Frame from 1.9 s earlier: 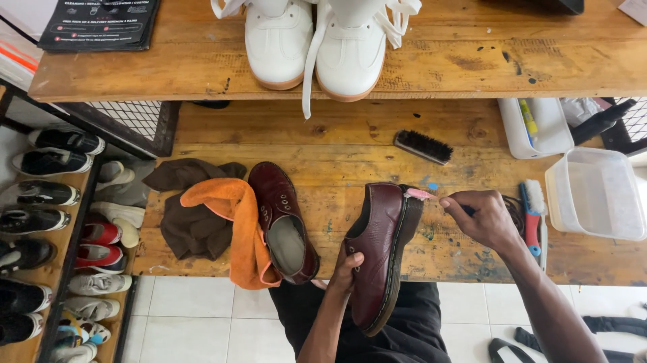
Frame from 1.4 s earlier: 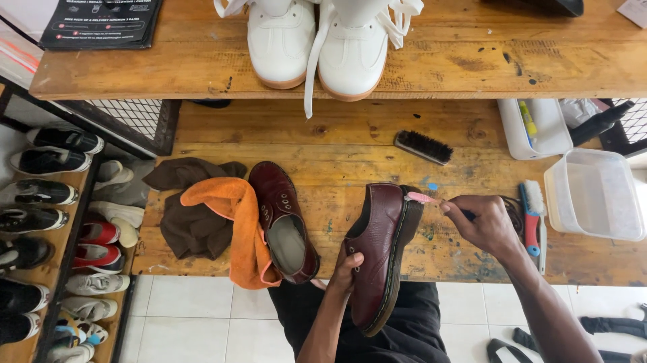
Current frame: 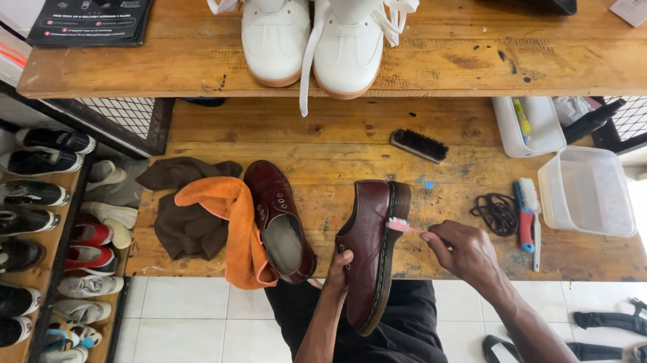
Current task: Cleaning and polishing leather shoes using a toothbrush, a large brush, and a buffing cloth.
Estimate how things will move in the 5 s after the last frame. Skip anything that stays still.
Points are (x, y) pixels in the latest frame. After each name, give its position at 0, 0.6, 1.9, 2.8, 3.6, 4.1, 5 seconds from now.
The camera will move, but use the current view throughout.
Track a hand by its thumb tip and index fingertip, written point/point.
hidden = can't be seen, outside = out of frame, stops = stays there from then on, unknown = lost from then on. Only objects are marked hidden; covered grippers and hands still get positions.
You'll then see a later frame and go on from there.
pink toothbrush: (425, 233) (421, 238) (429, 203) (427, 194) (414, 239) (409, 247) (403, 297)
left hand: (331, 258)/(340, 236) (323, 264)/(332, 241) (355, 248)/(367, 226) (336, 247)/(348, 232) (344, 248)/(363, 229) (340, 248)/(360, 233) (342, 248)/(361, 238)
right hand: (423, 231)/(428, 240) (420, 236)/(426, 245) (428, 200)/(431, 211) (425, 195)/(429, 205) (413, 238)/(417, 244) (407, 246)/(411, 253) (405, 302)/(410, 300)

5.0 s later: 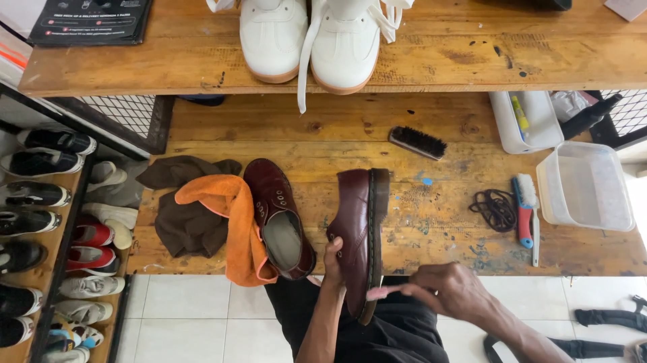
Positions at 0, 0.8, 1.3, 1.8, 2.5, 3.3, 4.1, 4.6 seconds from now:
burgundy leather shoe: (360, 242) (371, 247) (368, 242) (370, 239) (368, 227) (363, 247) (362, 239) (360, 238)
pink toothbrush: (402, 288) (416, 239) (447, 190) (450, 200) stops
orange cloth: (235, 219) (235, 219) (235, 219) (235, 219) (235, 257) (373, 179) (387, 250) (423, 248)
left hand: (341, 242)/(360, 232) (357, 240)/(369, 218) (347, 240)/(360, 224) (350, 235)/(360, 224) (353, 226)/(363, 211) (349, 239)/(360, 222) (350, 247)/(349, 229) (347, 241)/(352, 225)
right hand: (404, 293)/(409, 291) (408, 244)/(425, 244) (450, 200)/(453, 189) (375, 215)/(372, 206) (242, 275)/(233, 258) (371, 204)/(365, 184) (407, 287)/(375, 265) (450, 231)/(451, 205)

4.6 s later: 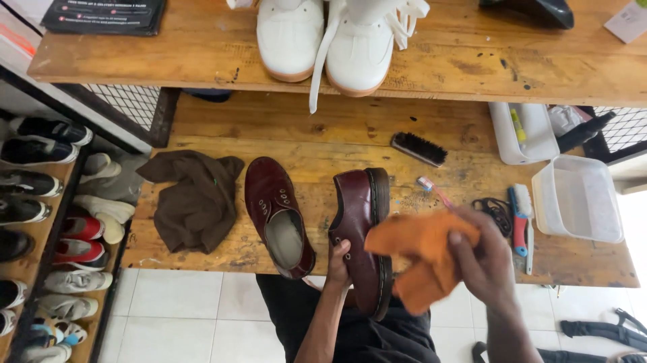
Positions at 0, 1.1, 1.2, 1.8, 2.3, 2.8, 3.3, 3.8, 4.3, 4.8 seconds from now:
burgundy leather shoe: (361, 240) (366, 251) (369, 255) (364, 245) (354, 245) (349, 227) (351, 232) (352, 262) (361, 215) (370, 251)
orange cloth: (425, 252) (393, 196) (398, 181) (418, 160) (381, 198) (389, 273) (424, 297) (365, 214) (378, 253) (382, 182)
left hand: (348, 242)/(353, 227) (355, 256)/(366, 230) (361, 258)/(373, 228) (346, 241)/(356, 216) (341, 241)/(349, 222) (339, 247)/(337, 228) (343, 248)/(348, 229) (340, 250)/(341, 232) (346, 249)/(347, 231) (352, 246)/(348, 230)
right hand: (455, 234)/(457, 209) (385, 207)/(389, 197) (394, 189)/(395, 179) (438, 153)/(435, 145) (388, 239)/(372, 216) (403, 320)/(374, 303) (459, 293)/(427, 283) (359, 248)/(338, 236) (382, 292)/(359, 282) (346, 194)/(341, 177)

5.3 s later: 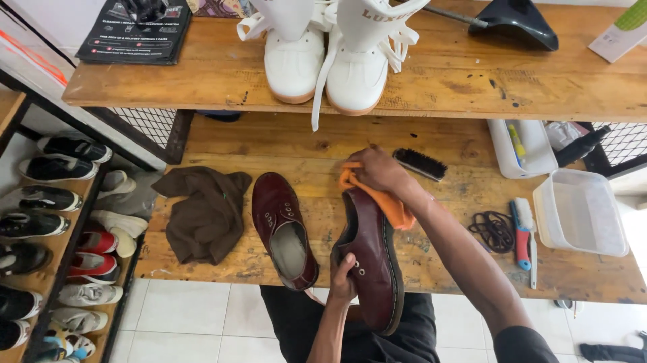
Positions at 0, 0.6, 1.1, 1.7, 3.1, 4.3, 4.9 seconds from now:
burgundy leather shoe: (370, 258) (369, 270) (363, 241) (363, 240) (354, 221) stops
orange cloth: (382, 199) (368, 196) (378, 245) (397, 315) (400, 304) (391, 275) (388, 275)
left hand: (353, 255)/(358, 235) (350, 250)/(352, 231) (343, 254)/(353, 238) (350, 238)/(333, 213) (384, 296)/(388, 283) (373, 285)/(372, 268) (358, 227)/(337, 207)
right hand: (358, 169)/(349, 170) (375, 228)/(353, 215) (396, 298)/(368, 278) (432, 339)/(414, 331) (407, 302)/(398, 291) (380, 296)/(389, 268) (373, 299)/(360, 290)

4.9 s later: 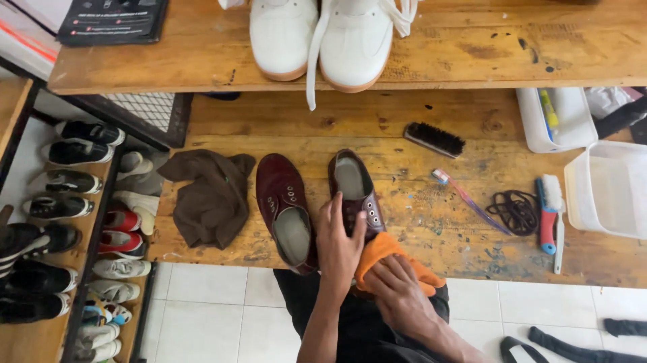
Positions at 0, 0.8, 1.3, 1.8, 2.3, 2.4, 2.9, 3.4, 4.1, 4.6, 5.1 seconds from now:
burgundy leather shoe: (357, 207) (357, 206) (348, 188) (346, 188) (357, 196) (359, 196) (355, 193) (348, 187) (342, 181) (349, 185) (341, 182)
orange cloth: (394, 264) (393, 251) (402, 231) (402, 220) (424, 245) (423, 244) (417, 241) (409, 233) (404, 222) (411, 224) (406, 216)
left hand: (362, 214)/(340, 192) (347, 217)/(319, 189) (336, 218)/(331, 195) (333, 219)/(321, 197) (347, 180)/(356, 182) (350, 177)/(348, 201) (347, 175)/(358, 188) (338, 177)/(355, 184) (330, 173)/(358, 176) stops
right hand: (379, 288)/(364, 279) (371, 268)/(367, 245) (357, 234)/(353, 209) (361, 233)/(350, 205) (374, 265)/(368, 241) (372, 262)/(364, 237) (373, 243)/(366, 218) (349, 247)/(362, 206) (336, 231)/(351, 181) (368, 242)/(357, 215) (361, 212)/(361, 181)

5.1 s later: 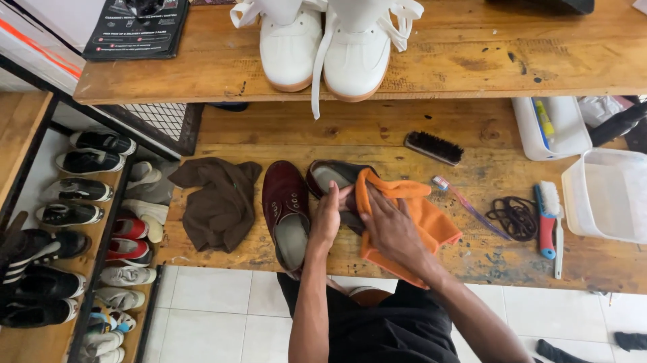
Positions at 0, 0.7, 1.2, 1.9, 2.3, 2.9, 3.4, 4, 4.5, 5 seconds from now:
burgundy leather shoe: (344, 188) (351, 192) (349, 185) (342, 182) (360, 194) stops
burgundy leather shoe: (287, 216) (287, 216) (287, 216) (287, 216) (287, 216) (287, 216) (284, 224) (285, 264) (389, 281) (452, 257)
orange cloth: (407, 220) (420, 232) (412, 223) (410, 214) (432, 221) (457, 255) (388, 269) (389, 279) (436, 333) (447, 315)
left hand: (335, 178)/(360, 182) (337, 183)/(361, 185) (332, 182)/(358, 182) (332, 177)/(355, 177) (341, 182)/(353, 182) (283, 233)/(280, 226) (256, 232)/(257, 224) (261, 262)/(278, 253) (376, 251)/(378, 233) (365, 209)/(355, 199)
right hand: (363, 216)/(363, 186) (376, 243)/(366, 216) (366, 238)/(357, 209) (373, 230)/(358, 202) (402, 252)/(400, 220) (480, 268)/(482, 279) (408, 269)/(404, 274) (392, 280)/(383, 256) (430, 303)/(418, 281) (491, 307)/(476, 282)

